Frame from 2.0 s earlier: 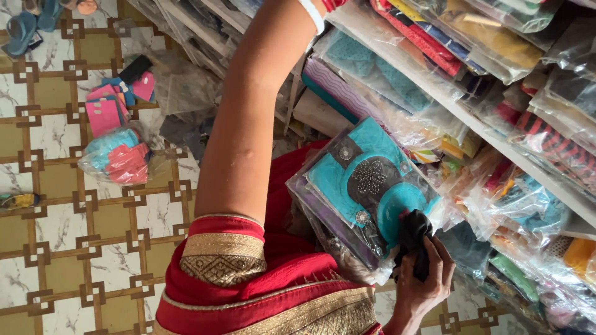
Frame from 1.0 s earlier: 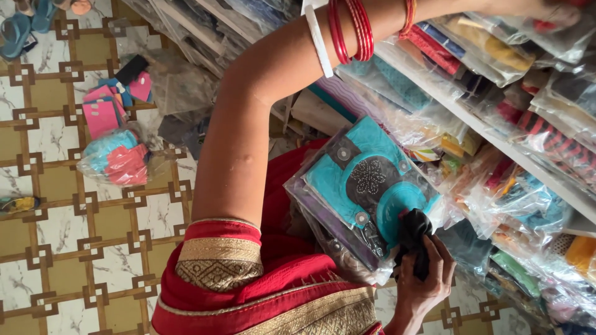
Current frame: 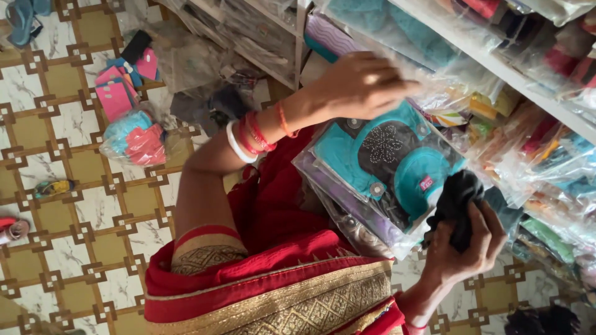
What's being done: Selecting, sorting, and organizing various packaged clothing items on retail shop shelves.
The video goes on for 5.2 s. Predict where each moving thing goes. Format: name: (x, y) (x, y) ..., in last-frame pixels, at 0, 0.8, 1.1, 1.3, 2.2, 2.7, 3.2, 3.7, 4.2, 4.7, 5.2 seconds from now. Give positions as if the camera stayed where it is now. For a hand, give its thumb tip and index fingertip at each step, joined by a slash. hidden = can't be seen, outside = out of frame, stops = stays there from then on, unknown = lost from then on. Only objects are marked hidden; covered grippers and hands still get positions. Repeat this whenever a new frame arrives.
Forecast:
black wiping cloth: (458, 205) (443, 193) (437, 169) (406, 155) (397, 166) (444, 187) (454, 203) (432, 180) (388, 159) (357, 169) (420, 193)
teal and black garment in plastic packet: (389, 156) (393, 166) (420, 189) (419, 193) (413, 190) (407, 185) (410, 212) (418, 169) (418, 167) (413, 174) (412, 157)
left hand: (395, 85)/(407, 80) (378, 118)/(391, 94) (417, 133)/(444, 118) (399, 126)/(428, 113) (395, 123)/(428, 118) (390, 126)/(416, 113) (388, 207)/(377, 197) (403, 121)/(411, 117) (393, 119)/(408, 135) (391, 121)/(406, 131) (381, 104)/(401, 108)
right hand: (450, 215)/(468, 207) (440, 209)/(456, 199) (423, 190)/(447, 176) (395, 186)/(407, 154) (389, 194)/(403, 171) (429, 205)/(447, 188) (439, 216)/(464, 205) (415, 201)/(437, 181) (385, 186)/(386, 166) (359, 196)/(349, 175) (413, 214)/(427, 198)

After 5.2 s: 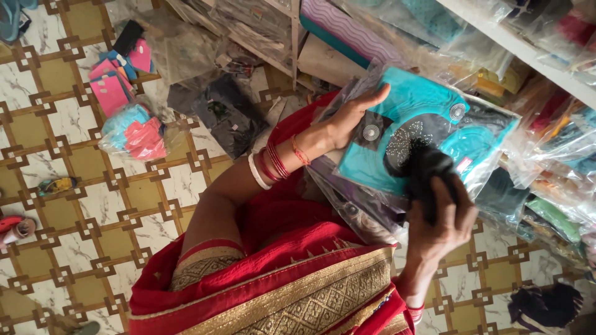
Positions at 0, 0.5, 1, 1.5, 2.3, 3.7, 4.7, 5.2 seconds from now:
black wiping cloth: (429, 177) (451, 177) (477, 146) (467, 201) (500, 230) (472, 182) (413, 133) (421, 134)
teal and black garment in plastic packet: (421, 140) (423, 144) (423, 149) (423, 149) (423, 183) (440, 142) (444, 157) (444, 160)
left hand: (385, 86)/(406, 89) (394, 95)/(407, 87) (394, 114)/(400, 98) (386, 89)/(407, 71) (383, 166)/(409, 177) (390, 130)/(394, 107) (384, 151)/(401, 107) (395, 145)/(410, 110)
right hand: (422, 199)/(437, 181) (439, 194)/(461, 178) (462, 172)/(486, 151) (458, 212)/(482, 201) (501, 235)/(529, 230) (464, 195)/(487, 180) (409, 156)/(422, 135) (419, 158)/(434, 137)

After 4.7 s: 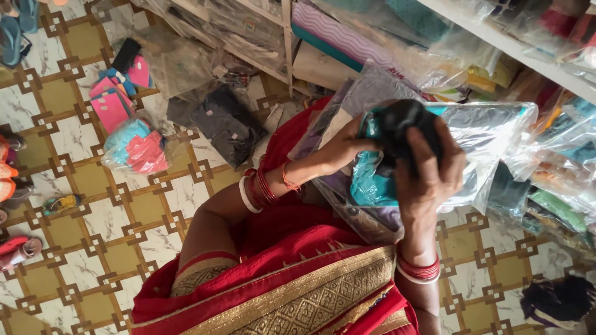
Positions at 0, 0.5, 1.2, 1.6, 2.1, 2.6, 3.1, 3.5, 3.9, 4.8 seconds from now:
black wiping cloth: (405, 130) (413, 131) (465, 162) (391, 190) (440, 171) (466, 166) (375, 184) (460, 181) (455, 184) (454, 172)
teal and black garment in plastic packet: (440, 154) (439, 157) (434, 153) (430, 144) (427, 146) (427, 148) (429, 142) (427, 149) (403, 175) (386, 182)
left hand: (380, 150)/(394, 106) (389, 143)/(403, 109) (382, 126)/(396, 102) (380, 121)/(389, 94) (382, 122)/(391, 94) (382, 123)/(391, 96) (380, 119)/(389, 91) (381, 122)/(388, 100) (369, 110)/(393, 127) (433, 122)/(436, 107)
right hand: (403, 153)/(414, 132) (414, 155)/(426, 133) (462, 187)/(483, 169) (402, 209)/(416, 188) (497, 191)/(512, 174) (458, 178)/(486, 162) (373, 209)/(377, 190) (455, 196)/(479, 183) (452, 198)/(477, 186) (445, 183)/(469, 169)

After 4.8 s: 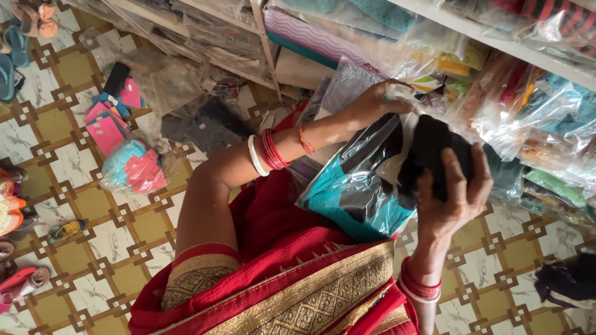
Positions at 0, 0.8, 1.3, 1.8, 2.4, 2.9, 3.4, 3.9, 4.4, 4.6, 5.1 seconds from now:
black wiping cloth: (434, 156) (450, 162) (457, 169) (483, 185) (497, 193) (410, 173) (390, 186) (378, 203) (460, 206) (418, 175) (439, 148)
teal and black garment in plastic packet: (372, 175) (371, 173) (371, 174) (398, 85) (377, 119) (374, 121) (380, 122) (386, 127) (387, 130) (386, 128) (382, 128)
left hand: (411, 109)/(414, 94) (408, 95)/(426, 100) (408, 95)/(413, 108) (332, 29)/(349, 0) (370, 215)/(382, 214) (366, 216)/(367, 212) (363, 222)/(368, 219) (361, 197)/(386, 157) (360, 201)/(389, 190) (360, 205)/(388, 199) (363, 205)/(386, 198)
right hand: (427, 169)/(447, 152) (457, 170)/(465, 153) (463, 181)/(476, 165) (496, 200)/(522, 193) (501, 212)/(537, 203) (412, 183)/(421, 162) (398, 201)/(406, 180) (391, 228)/(385, 209) (457, 220)/(461, 203) (421, 189)/(422, 173) (445, 156)/(447, 129)

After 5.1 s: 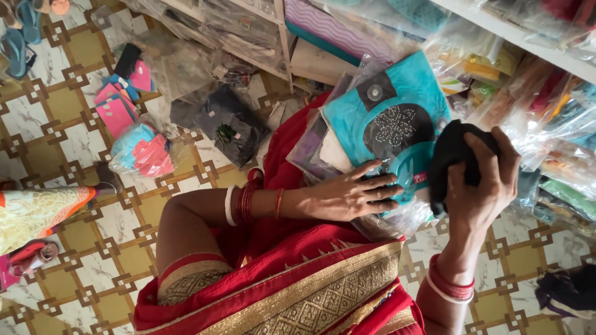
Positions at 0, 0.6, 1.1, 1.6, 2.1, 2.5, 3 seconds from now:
black wiping cloth: (458, 158) (415, 136) (391, 107) (411, 117) (455, 187) (425, 217) (421, 223)
teal and black garment in plastic packet: (399, 132) (399, 133) (399, 131) (397, 130) (396, 130) (402, 131) (404, 148)
left hand: (373, 209)/(397, 203) (374, 210)/(400, 203) (378, 209)/(403, 204) (378, 210)/(401, 202) (378, 210)/(399, 201) (385, 174)/(400, 151) (365, 116)/(370, 73)
right hand: (464, 167)/(469, 139) (402, 140)/(411, 111) (382, 127)/(380, 97) (404, 113)/(415, 79) (456, 187)/(479, 169) (421, 221)/(437, 197) (418, 226)/(435, 204)

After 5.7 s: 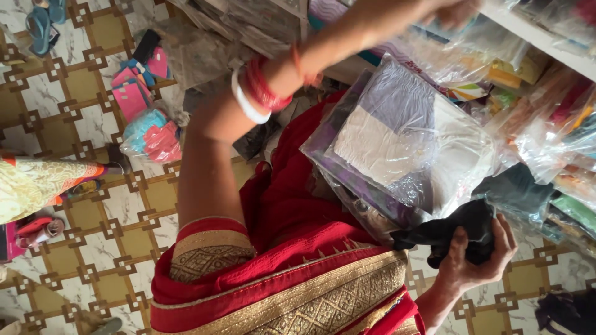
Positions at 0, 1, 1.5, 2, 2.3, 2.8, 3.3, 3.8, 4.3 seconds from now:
black wiping cloth: (461, 233) (398, 173) (461, 172) (397, 154) (457, 166) (436, 195) (409, 192) (422, 197) (389, 196)
white and lavender garment in plastic packet: (410, 144) (408, 159) (400, 166) (408, 175) (402, 175) (415, 171) (420, 157) (421, 164) (419, 152)
left hand: outside/(453, 26) (384, 131)/(396, 139) (376, 139)/(387, 135) (370, 124)/(395, 130) (374, 123)/(410, 124) (394, 112)/(430, 114) (391, 92)/(425, 95) (380, 150)/(384, 148) (377, 129)/(382, 130)
right hand: (461, 228)/(495, 221) (391, 181)/(411, 161) (457, 168)/(487, 158) (391, 161)/(410, 131) (461, 163)/(485, 147) (440, 189)/(466, 176) (405, 199)/(420, 179) (429, 192)/(455, 181) (377, 209)/(391, 196)

